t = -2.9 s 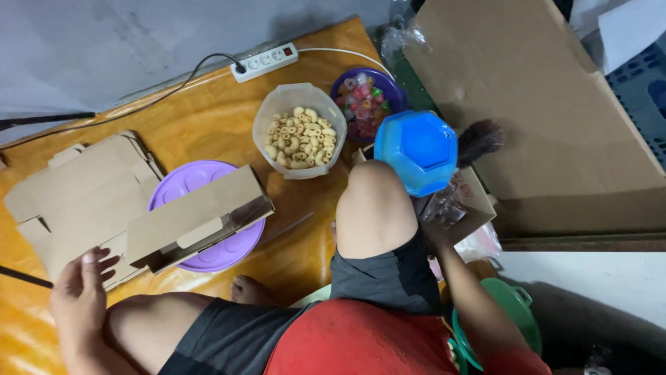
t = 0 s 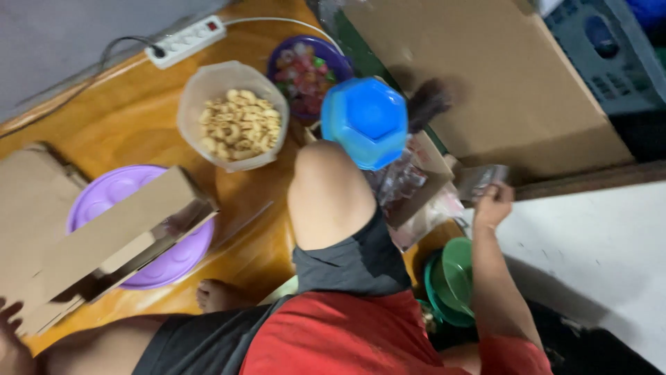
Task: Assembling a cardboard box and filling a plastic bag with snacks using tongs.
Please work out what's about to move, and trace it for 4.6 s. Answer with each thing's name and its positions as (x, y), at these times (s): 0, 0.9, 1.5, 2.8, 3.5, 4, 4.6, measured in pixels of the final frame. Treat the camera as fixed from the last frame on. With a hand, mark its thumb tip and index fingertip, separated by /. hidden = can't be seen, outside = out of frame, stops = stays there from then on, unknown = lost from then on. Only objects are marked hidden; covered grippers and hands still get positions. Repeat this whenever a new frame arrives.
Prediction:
small clear plastic zip bag: (482, 181) (214, 240) (225, 251) (231, 235) (238, 243) (234, 247) (106, 207)
metal tongs: hidden hidden hidden hidden (400, 174) (453, 158) (273, 124)
left hand: outside/(5, 294) (218, 245)/(218, 248) (204, 248)/(213, 254) (214, 255)/(215, 261) (223, 251)/(225, 250) (216, 250)/(221, 243) (60, 228)/(65, 190)
right hand: (496, 187)/(494, 182) (228, 240)/(227, 236) (223, 235)/(221, 241) (297, 187)/(292, 173) (390, 194)/(394, 185) (457, 189)/(477, 187) (308, 153)/(314, 121)

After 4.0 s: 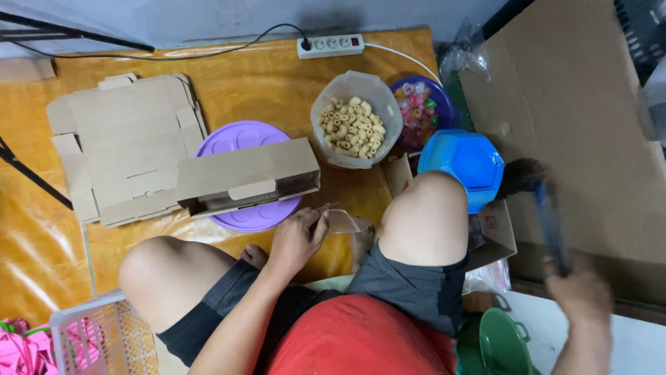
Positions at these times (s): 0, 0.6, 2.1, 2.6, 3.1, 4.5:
small clear plastic zip bag: (339, 221) (300, 141) (331, 92) (329, 98) (339, 90) (338, 95)
metal tongs: (552, 229) (437, 134) (373, 123) (370, 124) (379, 124) (392, 122)
left hand: (327, 216)/(328, 213) (270, 143)/(281, 117) (310, 85)/(317, 87) (308, 92)/(316, 90) (319, 79)/(326, 83) (320, 86)/(324, 97)
right hand: (548, 258)/(564, 265) (458, 168)/(467, 146) (386, 139)/(386, 126) (387, 137)/(386, 128) (397, 137)/(397, 125) (410, 133)/(414, 122)

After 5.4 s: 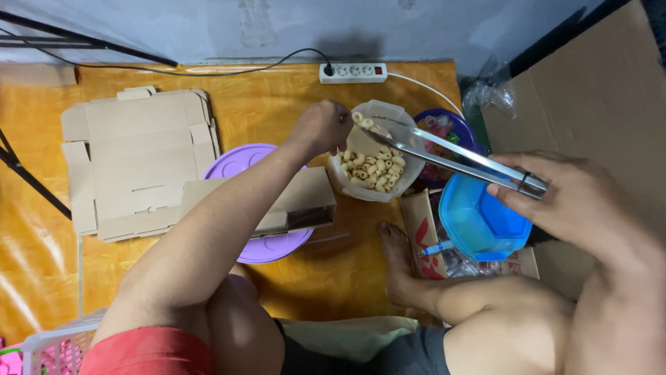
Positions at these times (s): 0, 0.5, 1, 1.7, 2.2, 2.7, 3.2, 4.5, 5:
small clear plastic zip bag: (364, 138) (373, 124) (378, 127) (367, 130) (366, 134) (365, 126) (367, 126) (363, 134) (363, 138)
metal tongs: (454, 154) (465, 144) (399, 165) (414, 154) (469, 146) (481, 140) (425, 164) (469, 132) (454, 149)
left hand: (343, 119)/(351, 137) (352, 116)/(358, 134) (362, 117)/(364, 128) (349, 120)/(354, 126) (343, 121)/(346, 140) (340, 117)/(346, 133) (349, 110)/(353, 118) (337, 119)/(345, 136) (345, 118)/(352, 136)
right hand: (499, 194)/(496, 163) (495, 175)/(496, 152) (417, 177)/(425, 179) (437, 171)/(442, 169) (512, 177)/(510, 156) (514, 171)/(519, 147) (441, 176)/(449, 163) (498, 160)/(502, 143) (496, 182)/(491, 156)

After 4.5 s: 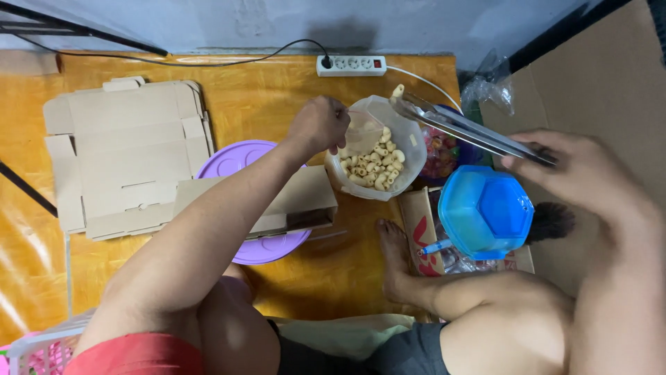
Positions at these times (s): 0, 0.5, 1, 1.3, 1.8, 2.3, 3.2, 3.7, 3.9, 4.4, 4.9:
small clear plastic zip bag: (363, 132) (364, 137) (388, 149) (368, 128) (372, 131) (371, 131) (369, 132) (371, 135) (370, 134) stops
metal tongs: (473, 132) (458, 150) (435, 154) (480, 144) (431, 158) (419, 158) (412, 157) (410, 160) (409, 160) (421, 145) (469, 154)
left hand: (337, 116)/(344, 134) (345, 116)/(352, 134) (380, 130)/(386, 126) (341, 117)/(344, 130) (358, 119)/(362, 132) (355, 117)/(359, 130) (356, 118)/(359, 128) (357, 120)/(364, 122) (355, 117)/(360, 115) (350, 117)/(355, 117) (351, 117)/(355, 117)
right hand: (504, 162)/(507, 144) (502, 185)/(496, 158) (457, 177)/(458, 147) (517, 178)/(517, 153) (448, 167)/(461, 159) (426, 176)/(446, 189) (426, 171)/(441, 182) (420, 175)/(432, 166) (420, 176)/(430, 165) (441, 162)/(452, 152) (512, 190)/(507, 169)

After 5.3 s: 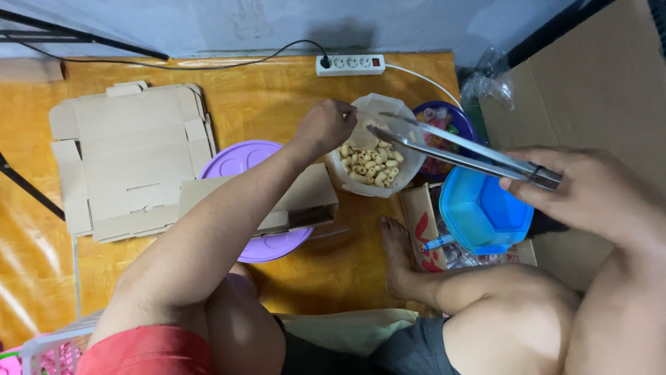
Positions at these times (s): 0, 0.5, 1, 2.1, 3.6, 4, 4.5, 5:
metal tongs: (463, 151) (436, 156) (410, 163) (474, 134) (408, 159) (410, 160) (418, 157) (478, 146)
right hand: (508, 188)/(503, 162) (457, 166)/(464, 155) (423, 177)/(432, 165) (514, 167)/(513, 152) (419, 172)/(431, 166) (424, 173)/(436, 162) (434, 167)/(444, 161) (519, 175)/(515, 159)

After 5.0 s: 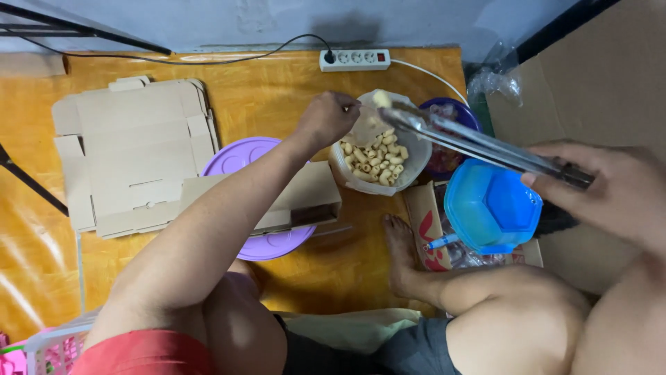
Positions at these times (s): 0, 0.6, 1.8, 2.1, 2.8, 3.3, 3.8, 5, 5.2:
small clear plastic zip bag: (368, 125) (371, 113) (374, 124) (372, 124) (364, 125) (375, 111) (373, 112) (362, 113) (364, 114)
metal tongs: (486, 146) (493, 127) (416, 149) (427, 142) (467, 145) (494, 118) (416, 156) (487, 137) (461, 141)
left hand: (354, 107)/(360, 107) (353, 96)/(362, 95) (360, 108)/(364, 104) (360, 106)/(363, 104) (356, 104)/(362, 103) (360, 97)/(367, 93) (359, 94)/(365, 89) (345, 93)/(353, 95) (349, 95)/(356, 93)
right hand: (528, 176)/(525, 159) (525, 161)/(539, 141) (426, 165)/(439, 158) (437, 157)/(451, 152) (510, 180)/(503, 155) (526, 151)/(538, 138) (436, 172)/(438, 156) (521, 173)/(520, 148) (506, 182)/(503, 144)

